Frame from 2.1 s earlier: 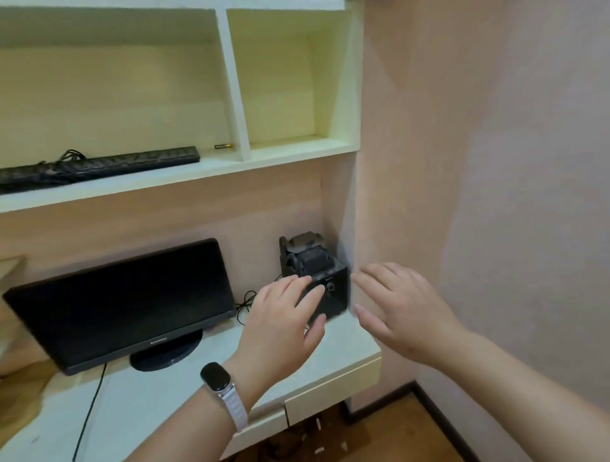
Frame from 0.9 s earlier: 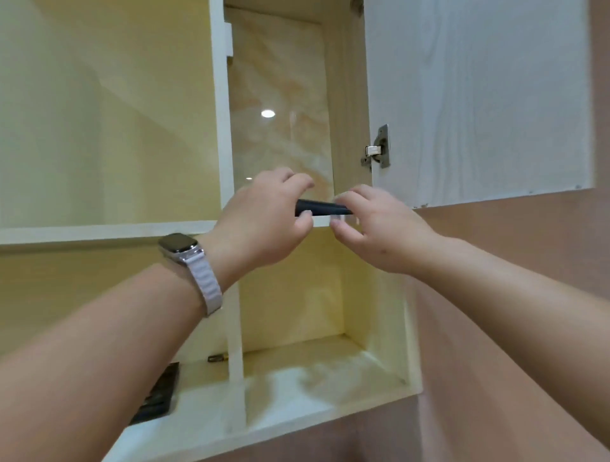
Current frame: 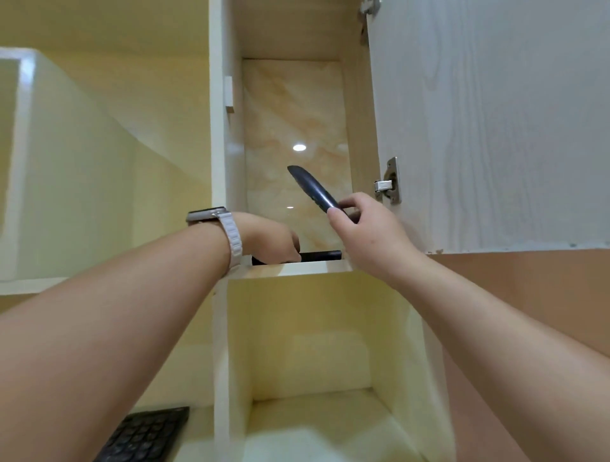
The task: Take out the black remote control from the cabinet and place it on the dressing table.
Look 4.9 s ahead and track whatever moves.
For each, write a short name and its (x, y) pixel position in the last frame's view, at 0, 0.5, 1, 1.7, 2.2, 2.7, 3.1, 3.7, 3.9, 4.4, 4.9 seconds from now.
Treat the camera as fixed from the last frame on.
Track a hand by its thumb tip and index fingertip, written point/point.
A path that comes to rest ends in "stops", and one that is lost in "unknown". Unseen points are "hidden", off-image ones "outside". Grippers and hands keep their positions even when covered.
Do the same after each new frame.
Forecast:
black remote with colored buttons: (321, 194) (362, 212) (396, 311) outside outside hidden hidden hidden hidden hidden hidden
flat black rectangular device: (310, 256) (296, 256) (298, 258) (300, 418) outside hidden hidden hidden hidden hidden hidden
left hand: (298, 256)/(293, 256) (329, 249)/(294, 253) (276, 253)/(286, 251) (305, 449)/(301, 452) outside unknown
right hand: (331, 204)/(331, 207) (378, 212)/(365, 217) (392, 335)/(386, 318) outside outside unknown

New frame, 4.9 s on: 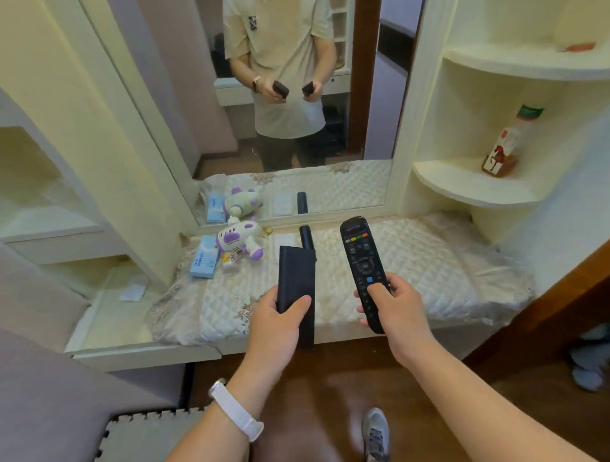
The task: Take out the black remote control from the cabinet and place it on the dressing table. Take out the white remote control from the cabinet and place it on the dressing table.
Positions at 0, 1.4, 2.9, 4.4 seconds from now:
black remote with colored buttons: (366, 273) (358, 225) (360, 208) hidden
flat black rectangular device: (296, 293) (329, 232) (338, 218) hidden
left hand: (306, 292)/(302, 282) (331, 228)/(327, 230) (326, 239)/(314, 232) unknown
right hand: (370, 283)/(364, 277) (360, 234)/(358, 236) (346, 228)/(337, 222) unknown

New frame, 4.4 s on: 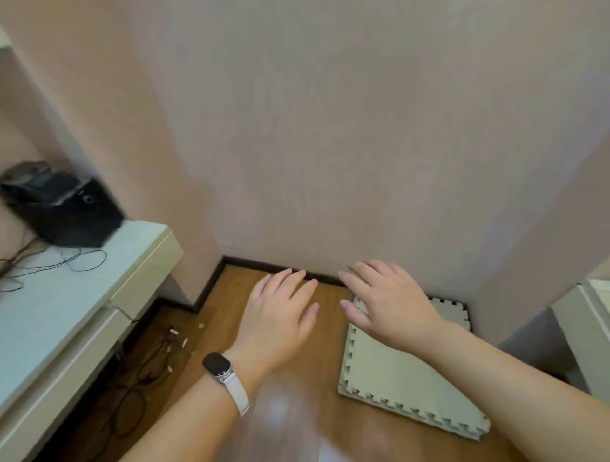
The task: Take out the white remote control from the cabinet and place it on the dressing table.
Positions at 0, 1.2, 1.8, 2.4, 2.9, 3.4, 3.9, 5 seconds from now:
left hand: (312, 306)/(311, 285) (127, 165)/(115, 156) (6, 109)/outside outside outside outside outside outside
right hand: (345, 300)/(347, 279) (160, 152)/(156, 147) (36, 93)/(37, 83) outside outside outside outside outside

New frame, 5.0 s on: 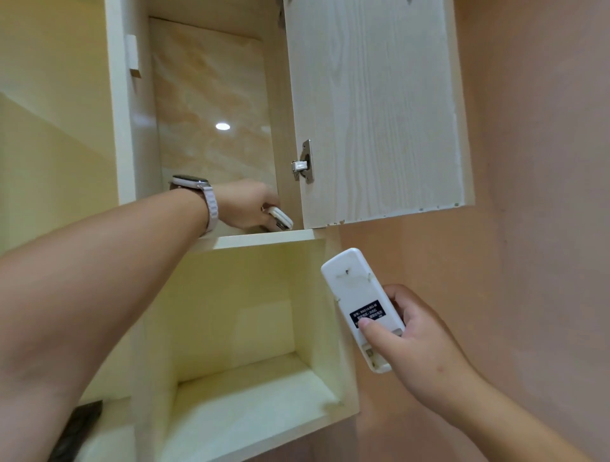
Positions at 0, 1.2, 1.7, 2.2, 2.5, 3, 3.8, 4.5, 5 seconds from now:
white remote with black label: (363, 308) outside outside hidden hidden hidden hidden hidden hidden
white remote with exposed batteries: (278, 218) outside outside hidden hidden hidden hidden hidden hidden
left hand: (276, 223)/(262, 219) outside outside unknown
right hand: (363, 321)/(359, 308) outside outside unknown

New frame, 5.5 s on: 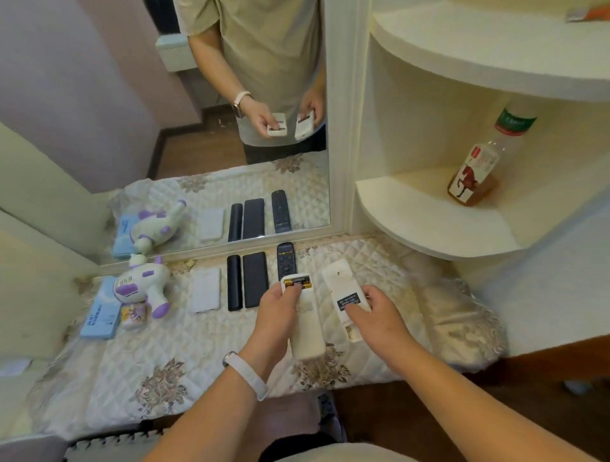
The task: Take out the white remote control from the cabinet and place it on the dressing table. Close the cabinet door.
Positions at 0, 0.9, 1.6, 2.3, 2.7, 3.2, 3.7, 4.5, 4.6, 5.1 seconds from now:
white remote with black label: (346, 298) (338, 267) (339, 263) (339, 263) hidden hidden hidden hidden hidden hidden
white remote with exposed batteries: (303, 315) (319, 273) (314, 274) (314, 274) (314, 274) hidden hidden hidden hidden hidden
left hand: (298, 288)/(307, 292) (314, 257)/(316, 252) (302, 265)/(302, 253) (210, 419)/(191, 397) outside unknown
right hand: (347, 304)/(346, 297) (336, 267)/(336, 261) (329, 266)/(330, 258) (235, 374)/(228, 352) outside unknown

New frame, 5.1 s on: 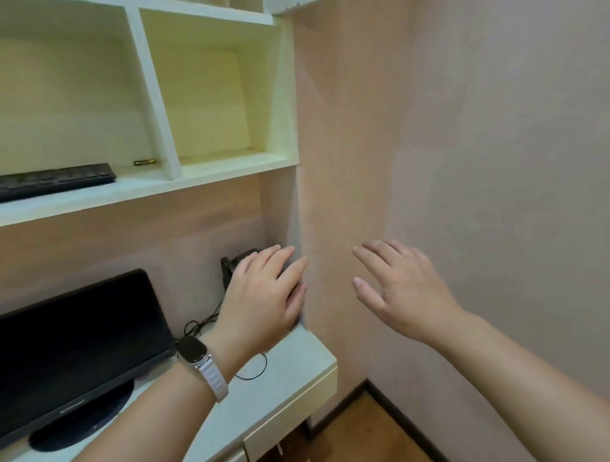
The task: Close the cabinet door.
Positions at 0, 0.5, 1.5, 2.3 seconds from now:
white wood-grain cabinet door: (291, 5) (291, 5) outside outside
left hand: (298, 284)/(297, 263) (283, 202)/(282, 184) (202, 59)/(197, 28) (196, 60)/(192, 38)
right hand: (358, 279)/(361, 256) (334, 200)/(337, 187) (309, 19)/outside (226, 22)/outside

